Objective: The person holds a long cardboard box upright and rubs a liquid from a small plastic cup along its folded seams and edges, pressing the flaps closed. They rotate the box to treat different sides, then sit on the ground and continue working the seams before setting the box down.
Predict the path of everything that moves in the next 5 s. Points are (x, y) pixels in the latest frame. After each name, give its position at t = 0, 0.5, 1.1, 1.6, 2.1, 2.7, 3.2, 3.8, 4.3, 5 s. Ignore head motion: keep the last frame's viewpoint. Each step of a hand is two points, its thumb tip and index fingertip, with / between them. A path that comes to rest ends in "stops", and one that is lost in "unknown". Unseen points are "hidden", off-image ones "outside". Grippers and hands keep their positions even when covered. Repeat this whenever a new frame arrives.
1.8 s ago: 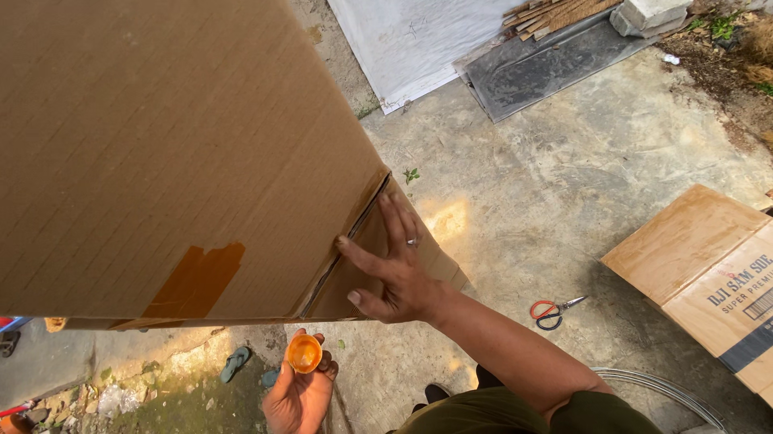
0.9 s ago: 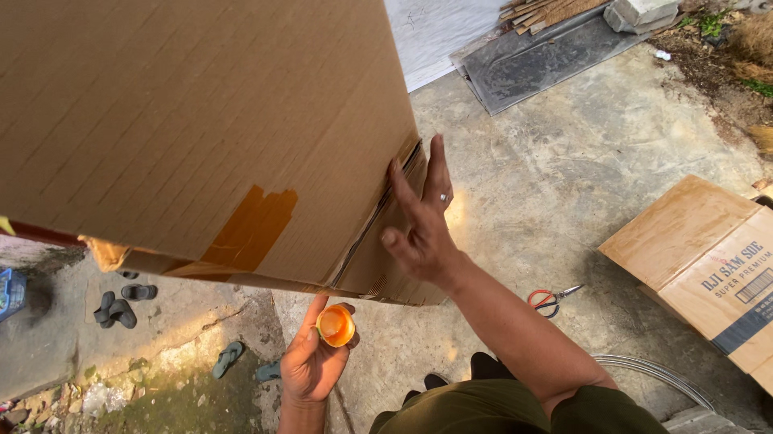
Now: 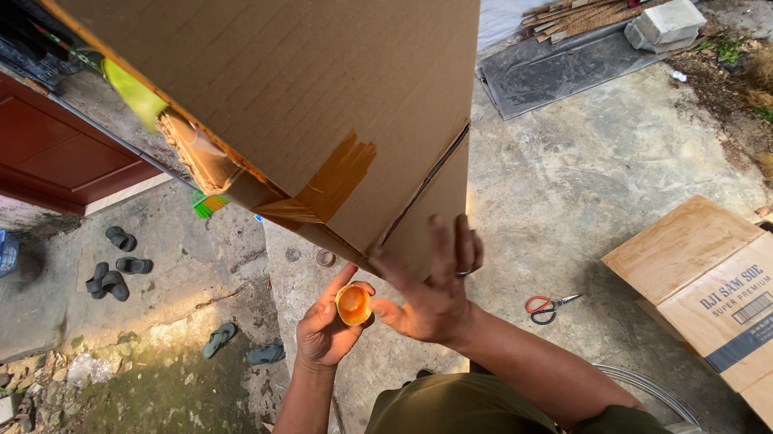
long cardboard box: (320, 121) (368, 135) (380, 143) (298, 135) (292, 138) (303, 142) (334, 134) (377, 145) (378, 123) (382, 125)
small plastic glue cup: (353, 304) (363, 308) (371, 323) (333, 309) (328, 309) (335, 304) (339, 293) (356, 278) (368, 269) (370, 271)
left hand: (329, 305)/(356, 267) (336, 313)/(362, 282) (346, 329)/(367, 298) (311, 316)/(330, 287) (308, 317)/(325, 286) (314, 310)/(332, 279) (317, 300)/(336, 268) (331, 286)/(351, 257) (344, 273)/(365, 247) (345, 274)/(367, 248)
right hand: (369, 308)/(374, 247) (392, 356)/(380, 315) (392, 383)/(385, 358) (460, 217)/(466, 164) (450, 233)/(454, 182) (416, 253)/(405, 216) (419, 267)/(414, 230) (413, 290)/(416, 252) (401, 289)/(406, 236) (409, 286)/(416, 241)

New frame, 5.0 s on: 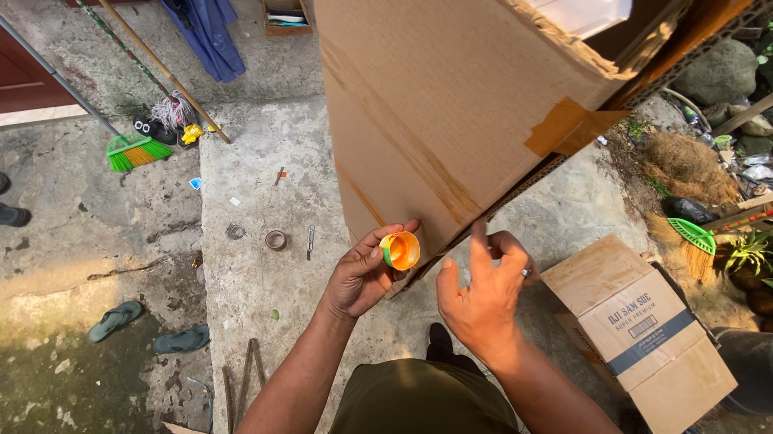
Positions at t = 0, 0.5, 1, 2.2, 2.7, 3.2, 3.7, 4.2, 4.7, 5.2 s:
long cardboard box: (459, 108) (463, 117) (295, 221) (295, 221) (295, 221) (295, 221) (295, 221) (295, 221) (295, 221) (299, 184)
small plastic glue cup: (400, 250) (399, 252) (393, 313) (489, 373) outside outside outside outside outside hidden
left hand: (378, 248)/(398, 227) (376, 251)/(397, 229) (369, 302)/(397, 290) (451, 326)/(458, 356) (353, 397)/(344, 387) (364, 401)/(362, 380) (365, 386)/(377, 361) (332, 413)/(333, 384) (356, 363)/(361, 345) (355, 315)/(364, 285)
right hand: (450, 267)/(478, 223) (452, 273)/(467, 233) (450, 356)/(479, 302) (472, 373)/(546, 376) outside outside (464, 433)/outside (441, 415)/(452, 411) (456, 314)/(443, 294) (449, 285)/(443, 265)

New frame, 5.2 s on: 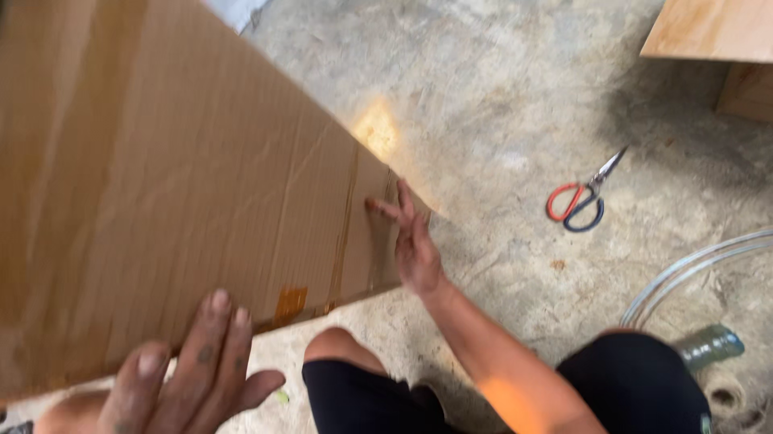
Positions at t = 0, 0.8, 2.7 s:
long cardboard box: (193, 199) (283, 119) (219, 196)
left hand: (247, 392)/(206, 320) (150, 295)/(188, 258) (97, 310)/(94, 285)
right hand: (420, 179)/(380, 146) (376, 230)/(352, 151) (371, 250)/(349, 231)

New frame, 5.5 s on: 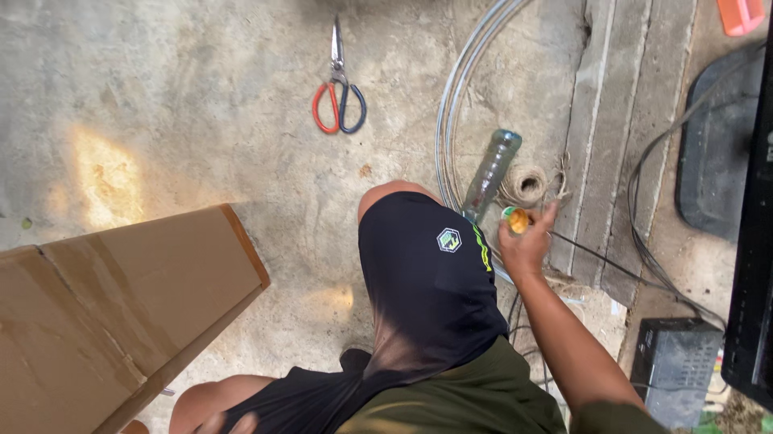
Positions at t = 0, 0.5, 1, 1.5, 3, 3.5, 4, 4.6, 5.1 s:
small plastic glue cup: (517, 219) (304, 261) (246, 298) (272, 296) (213, 391) (215, 391) (214, 386) (209, 380) (212, 375)
left hand: (246, 418)/(236, 393) (254, 260)/(304, 224) (184, 289)/(248, 265) (222, 273)/(279, 265) (176, 376)/(217, 362) (176, 378)/(215, 364) (176, 372)/(216, 356) (165, 363)/(205, 355) (170, 359)/(209, 340)
right hand: (498, 204)/(574, 172) (320, 280)/(284, 224) (308, 327)/(255, 303) (315, 328)/(281, 315) (61, 376)/outside (20, 404)/outside outside (96, 348)/outside (168, 361)/(74, 373)

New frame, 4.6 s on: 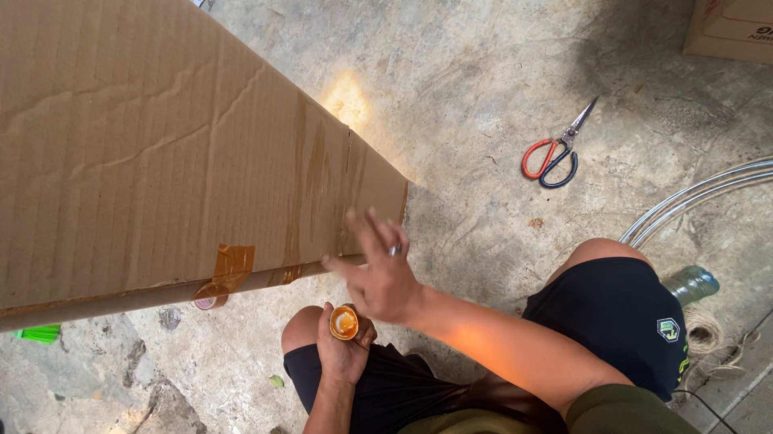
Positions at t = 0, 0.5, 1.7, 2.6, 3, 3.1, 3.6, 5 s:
small plastic glue cup: (344, 322) (346, 320) (357, 298) (335, 311) (330, 311) (326, 312) (329, 310) (320, 309)
left hand: (324, 286)/(355, 302) (327, 286)/(363, 293) (331, 265)/(367, 276) (308, 285)/(343, 289) (305, 283)/(343, 281) (303, 284)/(340, 275) (304, 281)/(343, 267) (297, 280)/(337, 265)
right hand: (335, 251)/(299, 209) (347, 291)/(305, 256) (396, 225)/(364, 167) (331, 249)/(295, 201) (348, 184)/(316, 97) (344, 187)/(302, 101) (330, 248)/(290, 189) (344, 171)/(296, 80)

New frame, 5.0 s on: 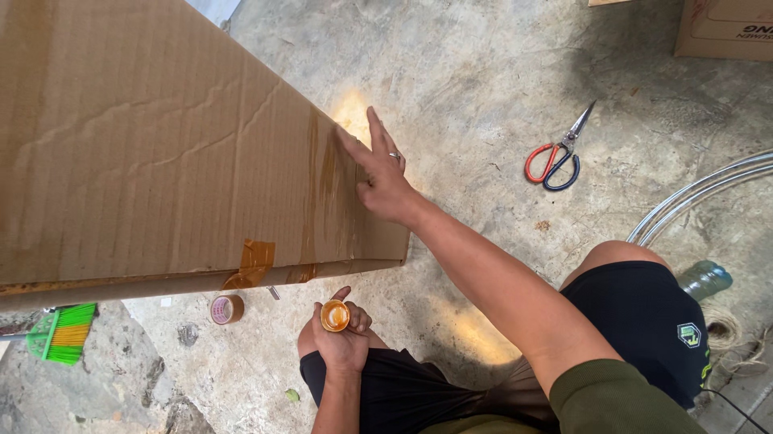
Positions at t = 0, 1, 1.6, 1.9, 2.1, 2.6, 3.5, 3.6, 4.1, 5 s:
small plastic glue cup: (335, 316) (338, 316) (341, 305) (342, 307) (342, 305) (373, 304) (367, 304) (357, 308) (351, 316) (356, 312)
left hand: (311, 288)/(349, 273) (312, 288)/(352, 274) (314, 280)/(353, 268) (313, 279)/(355, 272) (313, 278)/(355, 271) (340, 274)/(384, 277) (338, 270)/(377, 279) (330, 274)/(370, 286) (321, 287)/(362, 294) (327, 282)/(366, 286)
right hand: (354, 180)/(308, 99) (346, 171)/(296, 106) (349, 206)/(304, 148) (346, 178)/(313, 106) (353, 182)/(305, 142) (419, 302)/(379, 292) (403, 265)/(370, 238) (381, 206)/(344, 157) (347, 221)/(295, 177) (309, 247)/(294, 186)

